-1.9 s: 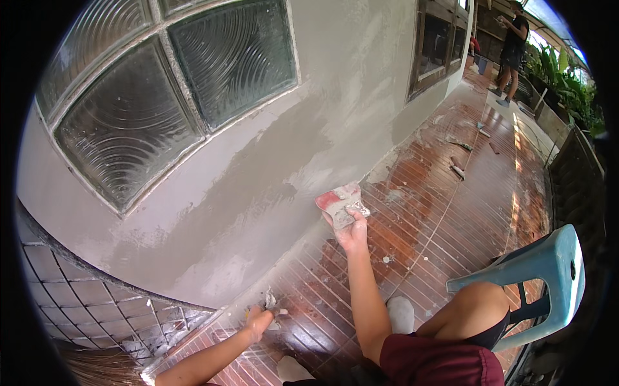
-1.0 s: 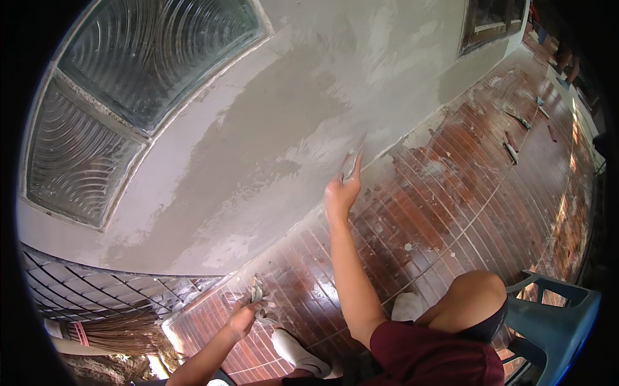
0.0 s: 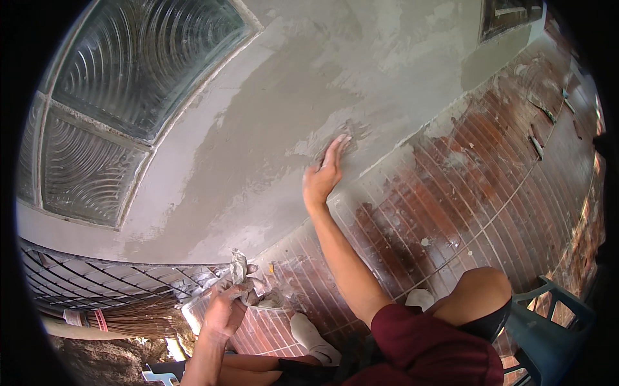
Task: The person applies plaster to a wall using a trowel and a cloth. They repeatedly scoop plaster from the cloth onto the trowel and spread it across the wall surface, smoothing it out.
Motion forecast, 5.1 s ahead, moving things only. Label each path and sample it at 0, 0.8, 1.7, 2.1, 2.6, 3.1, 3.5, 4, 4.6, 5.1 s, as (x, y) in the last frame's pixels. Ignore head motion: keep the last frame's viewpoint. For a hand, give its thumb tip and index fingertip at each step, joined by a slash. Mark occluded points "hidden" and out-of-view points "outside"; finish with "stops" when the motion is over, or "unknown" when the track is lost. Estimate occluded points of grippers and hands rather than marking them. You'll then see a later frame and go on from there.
red plaster-covered scraper trowel: (338, 146) (285, 182) (348, 160) (294, 159) (364, 115) (289, 213) (299, 221) (285, 234) stops
plaster-soaked gray cloth: (242, 277) (228, 272) (226, 267) (220, 264) (221, 265) (228, 249) (256, 246) (259, 241) (264, 250) (261, 247)
left hand: (244, 285)/(249, 270) (224, 275)/(233, 255) (221, 272)/(229, 253) (204, 253)/(220, 244) (213, 264)/(223, 258) (225, 243)/(235, 238) (252, 258)/(255, 248) (249, 247)/(255, 239) (257, 259)/(270, 244) (256, 250)/(261, 241)
right hand: (320, 165)/(341, 136) (287, 206)/(287, 172) (340, 184)/(355, 152) (291, 183)/(295, 150) (349, 141)/(370, 108) (300, 232)/(292, 210) (319, 220)/(305, 204) (300, 231)/(283, 216) stops

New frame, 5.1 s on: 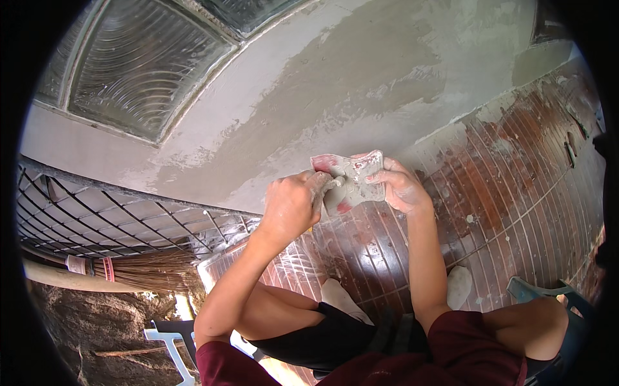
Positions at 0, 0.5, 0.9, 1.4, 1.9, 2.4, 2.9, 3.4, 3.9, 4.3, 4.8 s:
red plaster-covered scraper trowel: (349, 179) (351, 175) (375, 168) (445, 122) (411, 157) (355, 140) (369, 122) (416, 116) (413, 152) (346, 128) (432, 100)
plaster-soaked gray cloth: (325, 188) (327, 179) (324, 181) (320, 183) (314, 182) (294, 198) (285, 203) (276, 208) (279, 206) (269, 212) (267, 224)
left hand: (318, 191)/(326, 181) (321, 183)/(322, 174) (315, 182)/(324, 171) (322, 195)/(329, 180) (317, 193)/(322, 175) (302, 211)/(303, 190) (293, 209)/(293, 189) (285, 211)/(283, 194) (289, 211)/(287, 193) (277, 216)/(273, 198) (274, 224)/(271, 207)
right hand: (372, 180)/(353, 161) (374, 169)/(362, 160) (399, 161)/(387, 150) (436, 130)/(444, 118) (397, 164)/(419, 146) (352, 168)/(355, 135) (360, 144)/(376, 111) (402, 127)/(423, 112) (399, 158)/(421, 142) (337, 157)/(342, 123) (417, 110)/(438, 98)

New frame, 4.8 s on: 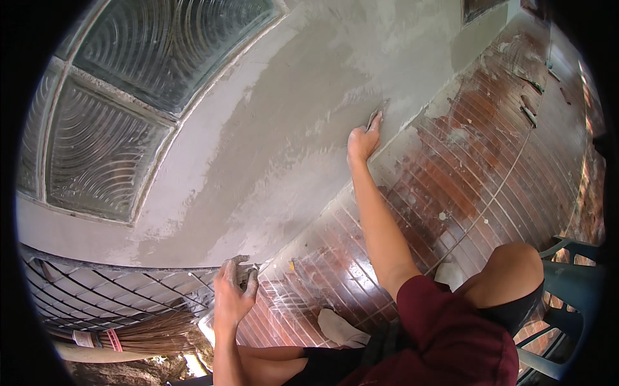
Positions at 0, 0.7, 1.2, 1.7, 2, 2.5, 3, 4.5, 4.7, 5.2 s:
red plaster-covered scraper trowel: (375, 116) (327, 207) (317, 213) (322, 209) (321, 208) (316, 213) (316, 211) (313, 210) (311, 211) (301, 223)
plaster-soaked gray cloth: (246, 275) (263, 242) (281, 224) (289, 226) (288, 233) (290, 228) (288, 227) (291, 235) (279, 239) (265, 248)
left hand: (253, 273)/(245, 259) (262, 249)/(260, 229) (283, 225)/(287, 225) (286, 224)/(291, 227) (290, 230)/(296, 226) (280, 229)/(286, 221) (283, 232)/(280, 224) (283, 243)/(285, 231) (275, 245)/(282, 232) (265, 242)/(266, 233)
right hand: (363, 130)/(381, 112) (333, 219)/(328, 213) (335, 215)/(325, 204) (339, 211)/(328, 200) (338, 210)/(327, 201) (333, 213)/(321, 203) (331, 210)/(321, 201) (328, 209)/(318, 200) (328, 211)/(317, 202) (316, 221)/(305, 213)

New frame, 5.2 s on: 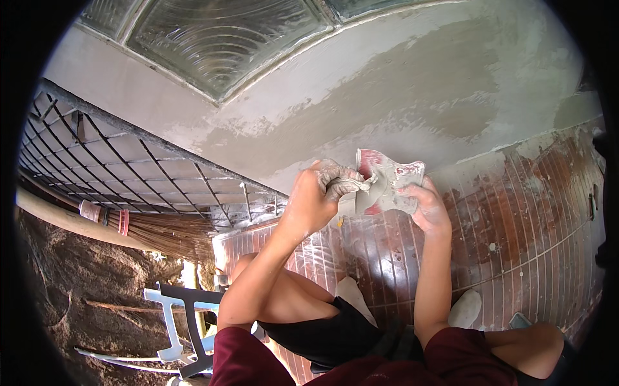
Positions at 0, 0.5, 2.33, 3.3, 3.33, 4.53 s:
red plaster-covered scraper trowel: (387, 183) (380, 185) (253, 144) (316, 114) (325, 113) (229, 128)
plaster-soaked gray cloth: (348, 190) (344, 188) (319, 225) (313, 235) (310, 236) (306, 251)
left hand: (351, 184)/(356, 176) (346, 184)/(354, 177) (319, 234)/(327, 211) (313, 241)/(318, 225) (310, 243)/(316, 226) (307, 248)/(310, 233)
right hand: (402, 188)/(394, 176) (397, 189)/(387, 177) (275, 164)/(253, 164) (328, 127)/(302, 114) (338, 131)/(313, 117) (248, 150)/(232, 141)

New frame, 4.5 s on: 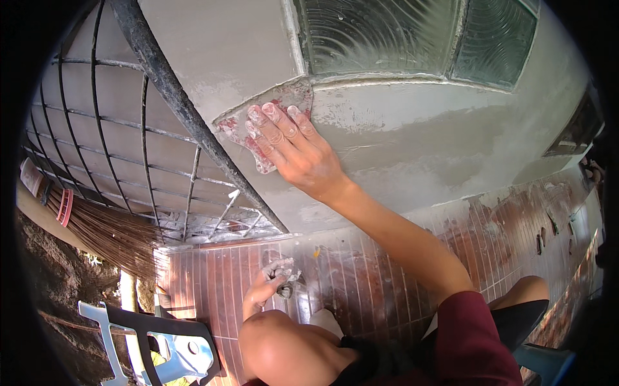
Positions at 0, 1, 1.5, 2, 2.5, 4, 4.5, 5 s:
red plaster-covered scraper trowel: (265, 120) (247, 124) (376, 201) (232, 133) (381, 198) (358, 294) (388, 298) (395, 297)
plaster-soaked gray cloth: (285, 280) (284, 288) (259, 284) (275, 270) (271, 270) (331, 263) (355, 261) (383, 276)
left hand: (287, 276)/(290, 261) (284, 283)/(287, 270) (260, 291)/(258, 267) (278, 277)/(275, 256) (267, 274)/(272, 264) (329, 277)/(324, 259) (357, 267)/(357, 253) (381, 284)/(377, 285)
right hand: (278, 154)/(264, 137) (262, 160)/(243, 143) (375, 218)/(368, 208) (254, 165)/(236, 146) (388, 214)/(379, 201) (363, 286)/(356, 286) (399, 291)/(395, 279) (392, 287)/(384, 280)

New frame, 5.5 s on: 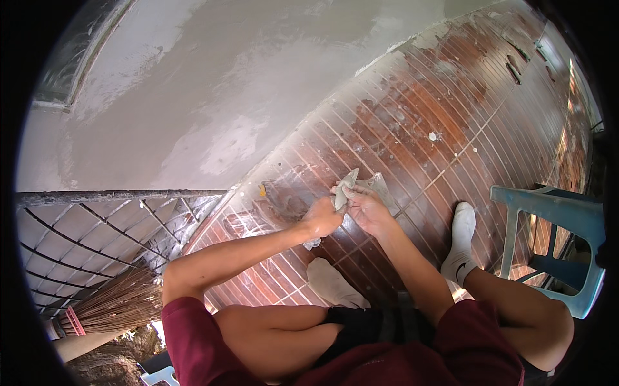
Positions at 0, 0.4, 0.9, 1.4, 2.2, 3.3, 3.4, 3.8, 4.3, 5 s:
plaster-soaked gray cloth: (342, 192) (345, 205) (349, 212) (356, 220) (363, 226) (366, 229) (368, 230) (367, 226) (355, 233) (316, 214)
left hand: (347, 203)/(341, 209) (350, 216)/(341, 222) (339, 229)/(338, 219) (345, 242)/(341, 229) (354, 246)/(350, 233) (368, 236)/(369, 239) (370, 235)/(370, 239) (369, 237)/(366, 247) (347, 246)/(343, 246) (312, 232)/(313, 222)
right hand: (345, 189)/(336, 185) (348, 193)/(339, 191) (349, 200)/(341, 199) (359, 201)/(354, 203) (369, 203)/(371, 204) (362, 202)/(358, 207) (364, 201)/(359, 208) (374, 209)/(378, 219) (384, 209)/(371, 202) (387, 204)/(371, 196)

